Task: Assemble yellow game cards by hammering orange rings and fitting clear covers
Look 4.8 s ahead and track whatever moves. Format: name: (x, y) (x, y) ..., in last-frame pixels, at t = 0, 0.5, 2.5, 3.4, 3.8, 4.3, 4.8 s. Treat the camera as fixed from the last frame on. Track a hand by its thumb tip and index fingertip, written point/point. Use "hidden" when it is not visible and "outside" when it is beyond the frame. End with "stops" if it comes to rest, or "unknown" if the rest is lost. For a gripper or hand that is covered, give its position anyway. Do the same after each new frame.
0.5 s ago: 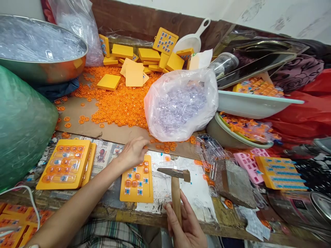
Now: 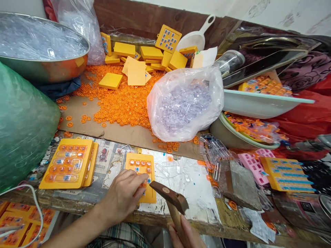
wooden-handled hammer: (178, 190) (177, 190) hidden (150, 181) (160, 181) (154, 195) (154, 190)
left hand: (143, 185)/(150, 178) (148, 153)/(153, 150) (127, 189)/(126, 172) (141, 212)/(155, 197) (127, 181)/(130, 167) (125, 174)/(132, 162) (126, 174)/(133, 160)

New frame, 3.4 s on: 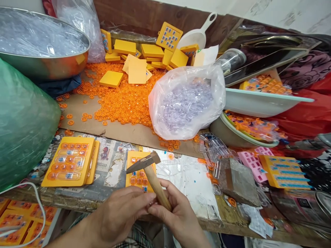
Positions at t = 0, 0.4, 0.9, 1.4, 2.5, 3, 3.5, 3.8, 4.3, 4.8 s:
wooden-handled hammer: (154, 179) (162, 179) (157, 193) (157, 188) (156, 170) stops
yellow game card: (139, 174) (139, 174) (139, 174) (139, 174) (118, 197) (131, 189) (131, 186) (130, 186) (133, 189) (133, 191)
left hand: (143, 210)/(158, 195) (129, 179)/(132, 165) (127, 172)/(134, 160) (128, 172)/(134, 158) (108, 184)/(108, 172) (121, 174)/(119, 163) (122, 187)/(116, 172) (120, 194)/(114, 181) (126, 206)/(117, 191) unknown
right hand: (149, 203)/(147, 181) (162, 199)/(163, 181) (163, 212)/(161, 191) (162, 207)/(163, 185) (127, 152)/(121, 152) (159, 168)/(159, 161) (149, 187)/(151, 183) (150, 184)/(150, 169) (147, 189)/(145, 170) (145, 190)/(147, 175)

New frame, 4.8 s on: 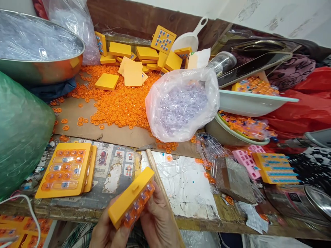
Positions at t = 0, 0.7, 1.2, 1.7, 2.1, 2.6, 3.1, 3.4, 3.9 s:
yellow game card: (133, 198) (137, 193) (138, 195) (135, 191) (133, 186) (137, 184) (134, 180) (132, 178) (132, 178)
right hand: (145, 196)/(146, 179) (160, 179)/(154, 170) (142, 190)/(144, 178) (157, 172)/(158, 161) (172, 166)/(166, 158) (164, 200)/(143, 192) (159, 202)/(141, 192) (152, 199)/(141, 191) (144, 193)/(153, 185)

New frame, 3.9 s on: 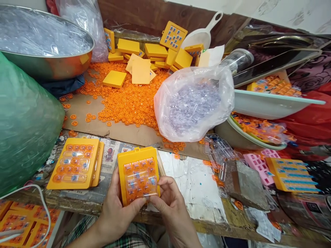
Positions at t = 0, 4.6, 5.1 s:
yellow game card: (141, 72) (141, 72) (148, 63)
left hand: (146, 194)/(127, 167) (149, 81)/(138, 70) (158, 66)/(141, 60)

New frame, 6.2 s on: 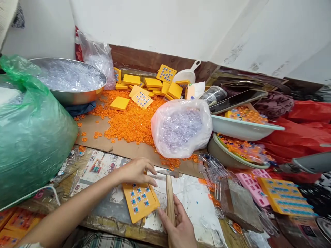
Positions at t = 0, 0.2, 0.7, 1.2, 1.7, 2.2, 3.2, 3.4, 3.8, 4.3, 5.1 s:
wooden-handled hammer: (170, 193) (161, 193) (155, 193) (159, 194) (152, 184) (161, 185) (158, 186) (164, 186) (160, 186) (163, 188) (153, 188)
yellow game card: (141, 198) (136, 186) stops
left hand: (155, 182)/(156, 173) (120, 145)/(124, 144) (122, 145)/(123, 149) (124, 152)/(129, 148) (138, 174)/(141, 161) (135, 177)/(126, 159) (125, 147)/(129, 144) (135, 169)/(139, 158) (139, 174)/(144, 161) (121, 143)/(124, 140) (134, 175)/(141, 165)
right hand: (161, 203)/(168, 192) (150, 207)/(159, 193) (148, 208)/(155, 195) (154, 205)/(160, 196) (160, 202)/(154, 183) (158, 197)/(161, 183) (154, 195)/(159, 182) (162, 201)/(165, 185) (163, 208)/(163, 191) (163, 204)/(166, 188) (157, 206)/(157, 189)

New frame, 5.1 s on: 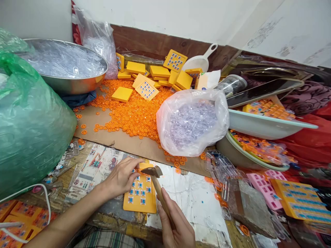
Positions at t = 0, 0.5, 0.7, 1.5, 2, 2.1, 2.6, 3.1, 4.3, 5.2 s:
wooden-handled hammer: (158, 188) (159, 186) (165, 188) (155, 187) (149, 183) (160, 183) (170, 187) (172, 195) (177, 196) (156, 201)
left hand: (137, 172)/(144, 162) (132, 155)/(136, 146) (133, 136)/(135, 136) (132, 169)/(138, 158) (131, 169)/(133, 152) (131, 155)/(133, 147) (136, 145)/(140, 147) (152, 179)/(158, 167) (144, 145)/(147, 147) (140, 184)/(144, 171)
right hand: (161, 207)/(161, 189) (160, 201)/(161, 184) (163, 201)/(167, 186) (157, 206)/(158, 187) (158, 204)/(152, 183) (161, 201)/(161, 181) (169, 204)/(172, 185) (172, 216)/(173, 197) (174, 215)/(179, 198) (166, 225)/(162, 203)

